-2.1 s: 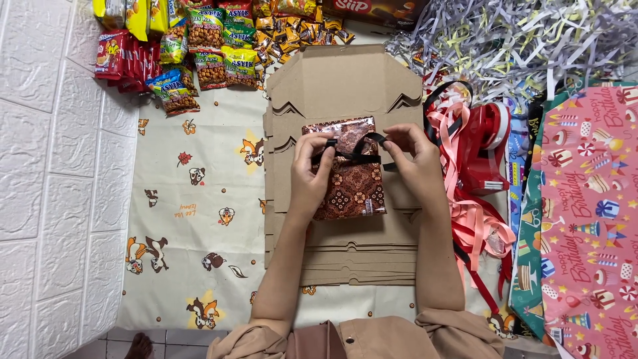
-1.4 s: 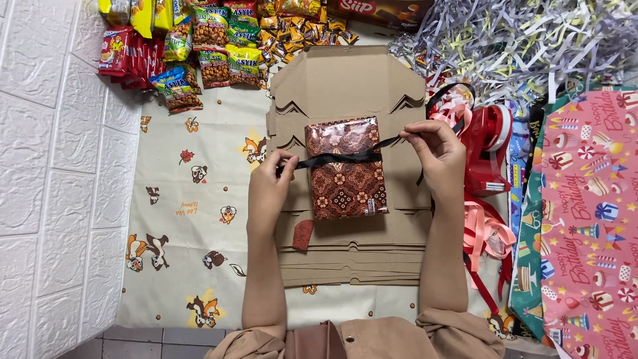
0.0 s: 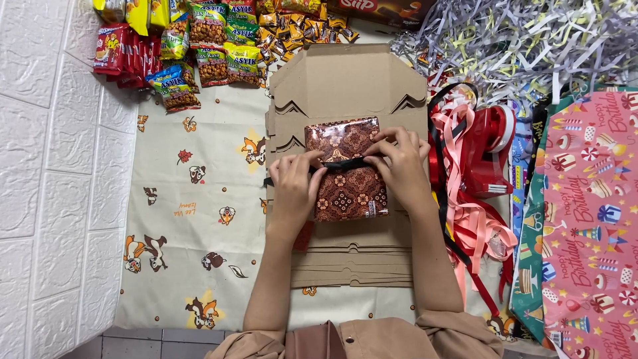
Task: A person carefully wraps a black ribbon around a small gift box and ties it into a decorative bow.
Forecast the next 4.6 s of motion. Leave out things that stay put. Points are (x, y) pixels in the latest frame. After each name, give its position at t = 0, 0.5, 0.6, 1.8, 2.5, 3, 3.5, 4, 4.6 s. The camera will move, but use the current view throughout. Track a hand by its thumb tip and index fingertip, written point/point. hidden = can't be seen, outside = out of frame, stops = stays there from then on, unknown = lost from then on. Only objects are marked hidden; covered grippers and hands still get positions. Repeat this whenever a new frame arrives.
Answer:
black ribbon: (345, 164) (348, 162) (348, 162) (347, 159) (345, 160) (345, 160) (356, 150) (355, 149) (361, 150)
left hand: (326, 167)/(324, 153) (326, 176)/(325, 170) (329, 182)/(330, 176) (314, 183)/(307, 196) (324, 195)/(323, 190) (344, 199)/(345, 194) (353, 146)/(357, 141) (348, 145)/(354, 140) (356, 150)/(362, 145)
right hand: (363, 158)/(365, 155) (369, 137)/(374, 138) (369, 136)/(374, 136) (370, 136)/(373, 137) (369, 136)/(372, 136) (369, 136)/(372, 136) (365, 133)/(371, 134) (366, 157)/(369, 155) (370, 158)/(367, 143)

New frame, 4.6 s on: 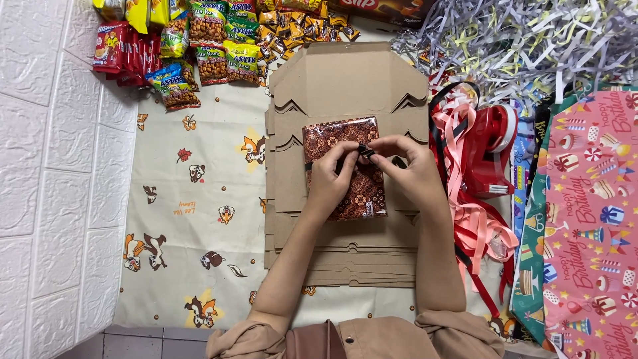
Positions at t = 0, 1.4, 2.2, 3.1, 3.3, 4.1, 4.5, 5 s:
black ribbon: (363, 153) (354, 156) (353, 149) (350, 154) (351, 155) (357, 159) (347, 154) (353, 158)
left hand: (357, 152)/(363, 147) (358, 160)/(364, 155) (351, 154)/(358, 151) (355, 153)/(360, 154) (360, 156)/(362, 157) (357, 151)/(353, 152) stops
right hand: (371, 160)/(369, 145) (352, 148)/(356, 146) (358, 159)/(361, 134) (362, 152)/(357, 150) (366, 151)/(363, 153) (370, 153)/(362, 159) (360, 162)/(352, 164) (357, 165)/(355, 150)

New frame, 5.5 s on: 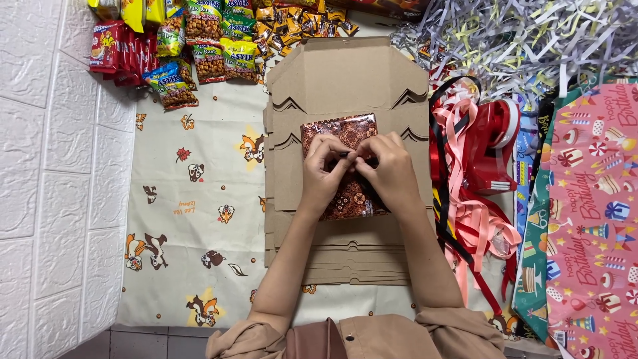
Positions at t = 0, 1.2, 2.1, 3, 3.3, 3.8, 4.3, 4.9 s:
left hand: (355, 152)/(350, 151) (350, 153)/(342, 153) (346, 150)/(333, 139) (345, 150)/(332, 139) (344, 150)/(331, 140) (346, 151)/(333, 140) (347, 150)/(335, 139) (351, 155)/(342, 151)
right hand: (359, 159)/(358, 156) (355, 150)/(364, 159) (352, 169)/(358, 156) (346, 175)/(353, 171) (381, 155)/(385, 151) (350, 154)/(347, 141) (356, 145)/(354, 141) (353, 139)/(352, 135)

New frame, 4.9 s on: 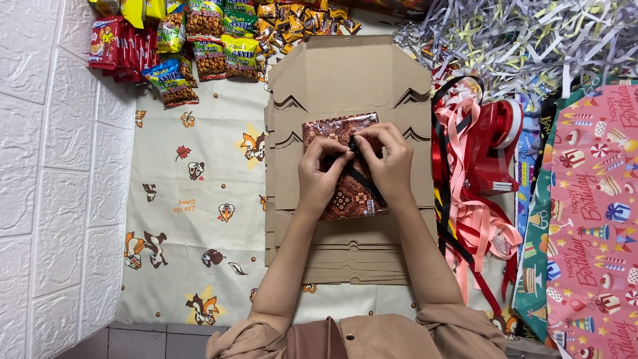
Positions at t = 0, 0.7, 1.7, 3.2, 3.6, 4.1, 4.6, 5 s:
left hand: (354, 154)/(344, 150) (356, 161)/(347, 157) (355, 191)/(349, 191) (352, 145)/(351, 123) (351, 152)/(351, 143) (341, 148)/(345, 140) (340, 152)/(344, 133) (335, 158)/(333, 135)
right hand: (356, 138)/(355, 134) (362, 131)/(361, 130) (360, 129)/(358, 128) (356, 156)/(360, 156) (352, 160)/(359, 154) (347, 162)/(356, 159) (358, 157)/(366, 155) (364, 166)/(368, 160)

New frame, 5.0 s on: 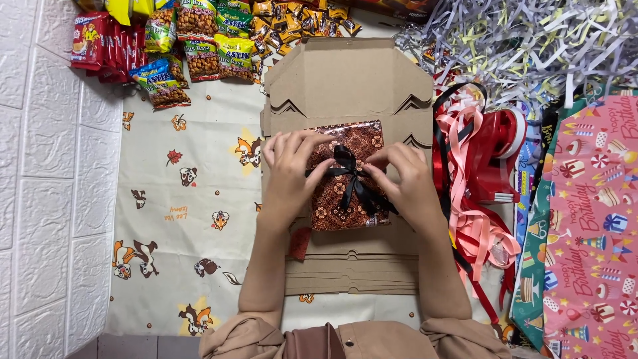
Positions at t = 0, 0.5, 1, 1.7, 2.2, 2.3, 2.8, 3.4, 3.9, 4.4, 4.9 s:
black ribbon: (352, 171) (348, 173) (352, 173) (351, 171) (353, 169) (353, 168) (353, 166) (352, 161) (356, 160) stops
left hand: (334, 160)/(333, 136) (343, 202)/(343, 180) (338, 211)/(332, 192) (343, 180)/(344, 173) (344, 180)/(346, 174) (343, 181)/(346, 175) (343, 181)/(345, 176) (341, 181)/(342, 176) (332, 171)/(327, 174) (357, 170)/(349, 131) (356, 163)/(351, 137)
right hand: (365, 168)/(369, 162) (357, 182)/(355, 181) (358, 194)/(368, 186) (356, 187)/(361, 177) (355, 176)/(354, 151) (359, 174)/(356, 153) (359, 166)/(361, 158) (360, 165)/(351, 148) (378, 152)/(373, 133) (371, 156)/(365, 146) (360, 165)/(364, 159)

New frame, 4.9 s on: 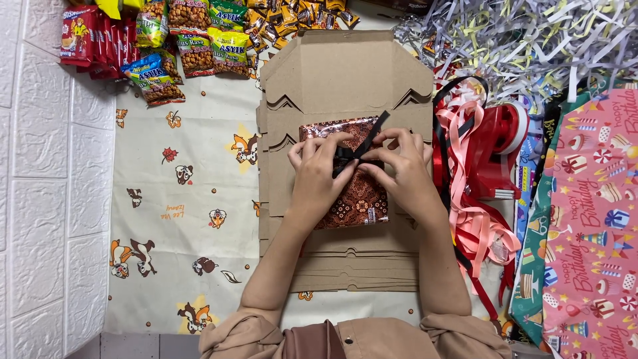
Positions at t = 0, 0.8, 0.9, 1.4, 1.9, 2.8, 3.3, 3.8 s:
left hand: (356, 163)/(351, 137) (357, 159)/(347, 139) (357, 158)/(347, 139) (356, 163)/(346, 134) (343, 172)/(340, 168) (344, 179)/(349, 168) stops
right hand: (359, 165)/(364, 159) (370, 166)/(378, 165) (374, 168)/(381, 170) (372, 199)/(383, 193) (374, 161)/(368, 148) (357, 163)/(362, 162) (363, 167)/(368, 164) (364, 179)/(370, 172)

